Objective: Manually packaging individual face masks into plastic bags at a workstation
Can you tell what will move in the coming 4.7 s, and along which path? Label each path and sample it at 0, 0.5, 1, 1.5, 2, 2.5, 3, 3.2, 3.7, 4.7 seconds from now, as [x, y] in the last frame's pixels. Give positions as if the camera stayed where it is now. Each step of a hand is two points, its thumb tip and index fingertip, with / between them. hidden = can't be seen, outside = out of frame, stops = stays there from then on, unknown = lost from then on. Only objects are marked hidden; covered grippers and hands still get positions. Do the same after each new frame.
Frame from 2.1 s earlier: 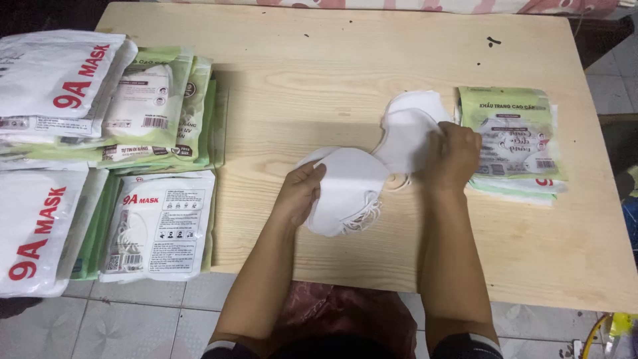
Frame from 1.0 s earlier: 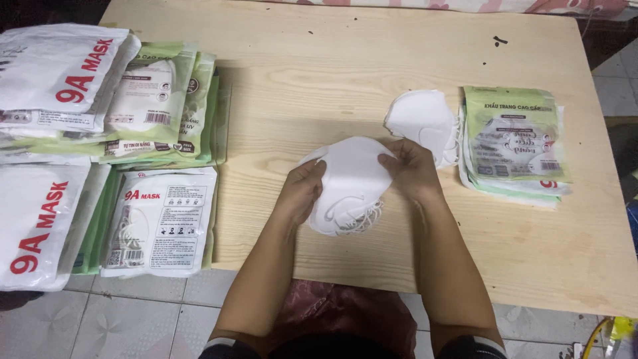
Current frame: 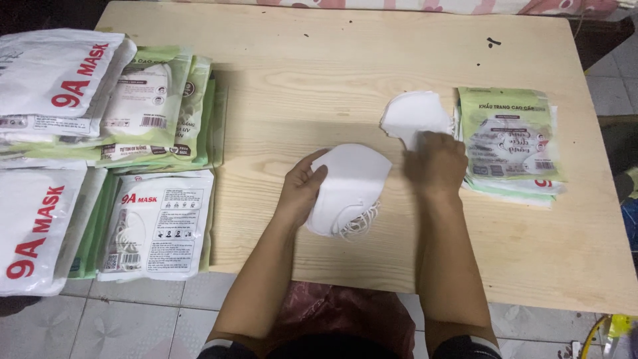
white folded face mask: [417, 120] [425, 126] [344, 175] [350, 188] [345, 190] [343, 189] [338, 189] hidden hidden hidden
white folded face mask: hidden hidden [419, 124] [419, 124] [419, 124] [414, 127] [380, 155] [337, 178] [339, 202] [336, 198]
left hand: [325, 167]/[325, 151] [322, 170]/[327, 160] [316, 159]/[333, 165] [330, 170]/[335, 170] [324, 164]/[334, 165] [323, 163]/[333, 162] [319, 163]/[333, 164] [318, 168]/[330, 168] [329, 167]/[342, 167] [321, 165]/[334, 173]
right hand: [408, 150]/[421, 139] [436, 139]/[442, 128] [347, 183]/[349, 181] [378, 148]/[380, 139] [386, 149]/[385, 143] [425, 140]/[426, 136] [401, 163]/[406, 159] [331, 206]/[338, 191] [355, 161]/[359, 152] [355, 169]/[355, 163]

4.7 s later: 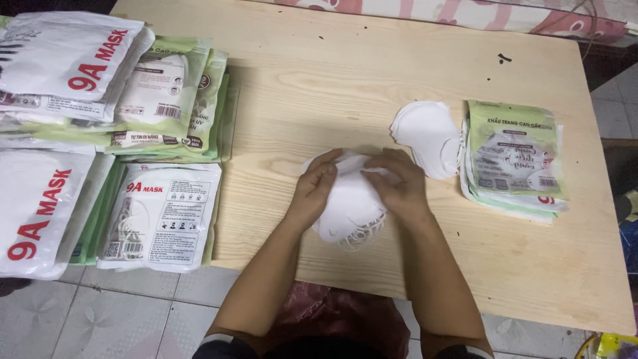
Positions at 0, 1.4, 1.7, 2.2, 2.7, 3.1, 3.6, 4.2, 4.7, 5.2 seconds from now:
white folded face mask: [429, 134] [427, 133] [388, 156] [354, 199] [363, 205] [353, 195] [369, 184] [354, 196] [348, 195] [346, 197]
left hand: [332, 165]/[344, 174] [319, 160]/[332, 158] [320, 160]/[332, 157] [334, 168]/[347, 163] [327, 164]/[339, 160] [321, 160]/[339, 158] [320, 161]/[337, 160] [331, 165]/[340, 159] stops
right hand: [365, 172]/[367, 166] [432, 149]/[435, 152] [398, 166]/[401, 169] [367, 170]/[373, 140] [391, 167]/[395, 154] [379, 164]/[383, 155] [418, 150]/[423, 147] [410, 156]/[414, 140] [431, 156]/[430, 148] [433, 151]/[432, 148]

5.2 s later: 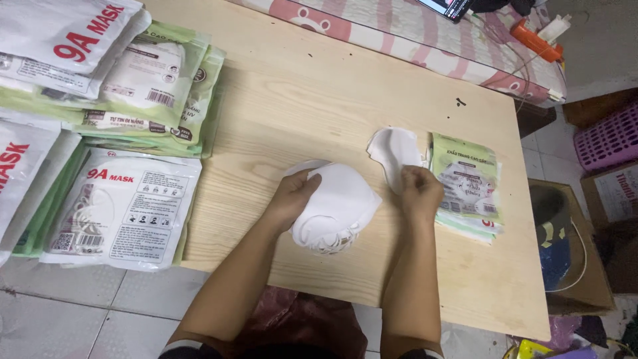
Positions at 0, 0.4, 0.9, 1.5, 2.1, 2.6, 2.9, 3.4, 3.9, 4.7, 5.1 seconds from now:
white folded face mask: [401, 156] [348, 189] [346, 205] [333, 200] [335, 200] [339, 197] [342, 203] [328, 208] hidden hidden hidden
white folded face mask: hidden [397, 152] [397, 152] [397, 152] [392, 157] [397, 160] [417, 167] [393, 199] [349, 201] [367, 203] [347, 213]
left hand: [320, 175]/[326, 171] [320, 173]/[327, 171] [324, 176]/[332, 172] [314, 167]/[323, 166] [319, 174]/[328, 171] [320, 174]/[330, 171] [322, 178]/[330, 174] [319, 178]/[325, 177] [321, 174]/[333, 181] [317, 189]/[327, 191] [324, 198]/[332, 198]
right hand: [405, 172]/[405, 169] [360, 203]/[356, 194] [365, 174]/[364, 161] [367, 175]/[370, 174] [385, 154]/[381, 132] [388, 153]/[390, 137] [414, 163]/[425, 143] [408, 195]/[408, 180] [376, 188]/[373, 172] [395, 189]/[396, 178] [356, 190]/[353, 181]

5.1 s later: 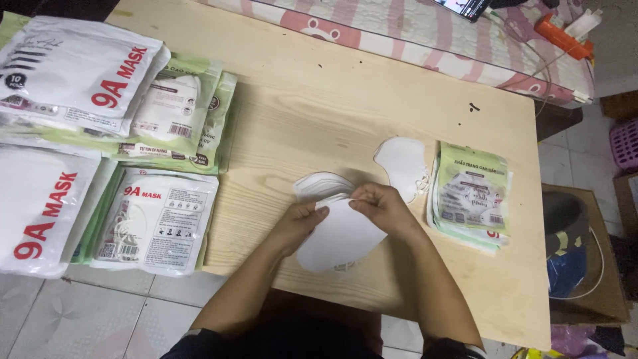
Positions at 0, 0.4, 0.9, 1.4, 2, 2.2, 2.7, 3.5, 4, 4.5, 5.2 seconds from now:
white folded face mask: [403, 165] [397, 167] [394, 181] [401, 180] [343, 226] [341, 225] [338, 226] hidden hidden hidden hidden
white folded face mask: hidden hidden hidden hidden [402, 163] [402, 163] [391, 186] [350, 226] [342, 229] [340, 229] [330, 223]
white folded face mask: hidden hidden hidden hidden hidden hidden [403, 156] [403, 156] [399, 166] [394, 177] [389, 201]
left hand: [325, 212]/[334, 211] [322, 208]/[332, 210] [323, 208]/[331, 211] [324, 210]/[332, 213] [331, 205]/[337, 205] [330, 202]/[335, 205] [324, 206]/[324, 191] [335, 202]/[338, 199] [326, 204]/[331, 206] [326, 204]/[331, 204] [312, 194]/[324, 189]
right hand: [355, 205]/[352, 197] [392, 162]/[399, 137] [389, 178]/[403, 154] [420, 160]/[420, 153] [360, 204]/[365, 200] [374, 183]/[375, 183] [393, 174]/[406, 153] [371, 207]/[371, 199] [393, 157]/[402, 131] [413, 164]/[415, 154] [414, 190]/[415, 184]

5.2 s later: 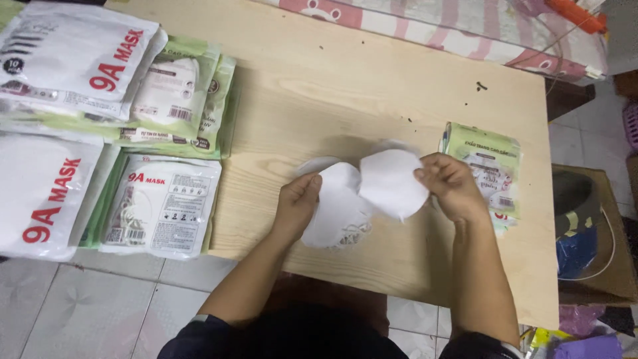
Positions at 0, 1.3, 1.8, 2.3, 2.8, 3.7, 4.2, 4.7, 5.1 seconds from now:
thick stack of white masks: [331, 199] [331, 199] [331, 199] [331, 199] [331, 199] [331, 199] [336, 208] [369, 180] [384, 171]
white folded face mask: [393, 183] [341, 201] [339, 204] hidden hidden hidden hidden hidden hidden
white folded face mask: hidden [391, 165] [406, 158] [365, 204] [342, 208] [339, 214] [291, 181] [303, 192] [327, 206]
white folded face mask: hidden hidden hidden hidden hidden hidden [333, 214] [371, 186] [388, 175]
left hand: [314, 179]/[326, 174] [311, 183]/[320, 181] [310, 178]/[319, 177] [312, 185]/[322, 187] [325, 184]/[336, 185] [323, 187]/[328, 182] [248, 172]/[255, 166] [267, 175]/[274, 169] [302, 188]/[312, 181]
right hand: [418, 171]/[419, 165] [390, 158]/[410, 138] [429, 148]/[434, 138] [390, 181]/[392, 166] [362, 187]/[362, 177] [353, 185]/[353, 180] [329, 211]/[347, 159] [374, 183]/[394, 147] [391, 177]/[408, 151]

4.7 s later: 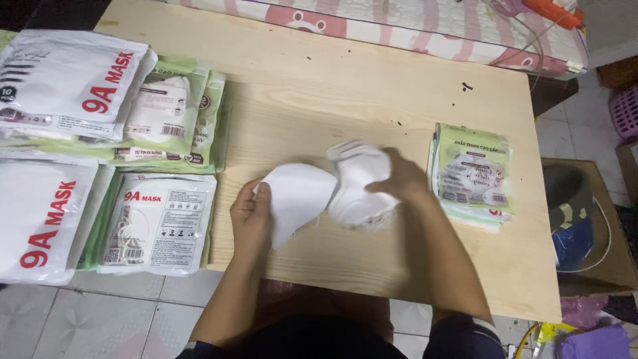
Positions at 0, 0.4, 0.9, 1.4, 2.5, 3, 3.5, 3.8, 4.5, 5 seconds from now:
thick stack of white masks: [361, 184] [374, 174] [366, 171] stops
white folded face mask: [296, 199] [321, 212] [317, 216] [307, 206] [304, 217] hidden hidden hidden hidden hidden
white folded face mask: [363, 189] [379, 178] [379, 178] [388, 187] [339, 223] [323, 232] [315, 228] [315, 226] hidden hidden
white folded face mask: hidden hidden hidden hidden [381, 172] [381, 172] [376, 180] [379, 179] [332, 220] [317, 227]
left hand: [259, 185]/[267, 179] [295, 196]/[304, 188] [294, 201]/[302, 191] [282, 198]/[292, 192] [297, 209]/[308, 199] [302, 218]/[311, 208] [305, 211]/[312, 200] [303, 210]/[310, 200] [301, 208]/[309, 203] [302, 210]/[309, 205]
right hand: [365, 187]/[383, 150] [382, 180]/[398, 153] [393, 177]/[405, 157] [421, 175]/[429, 163] [374, 204]/[373, 197] [341, 208]/[341, 200] [386, 168]/[405, 150] [388, 176]/[406, 154] [351, 204]/[354, 201] [347, 203]/[347, 193]

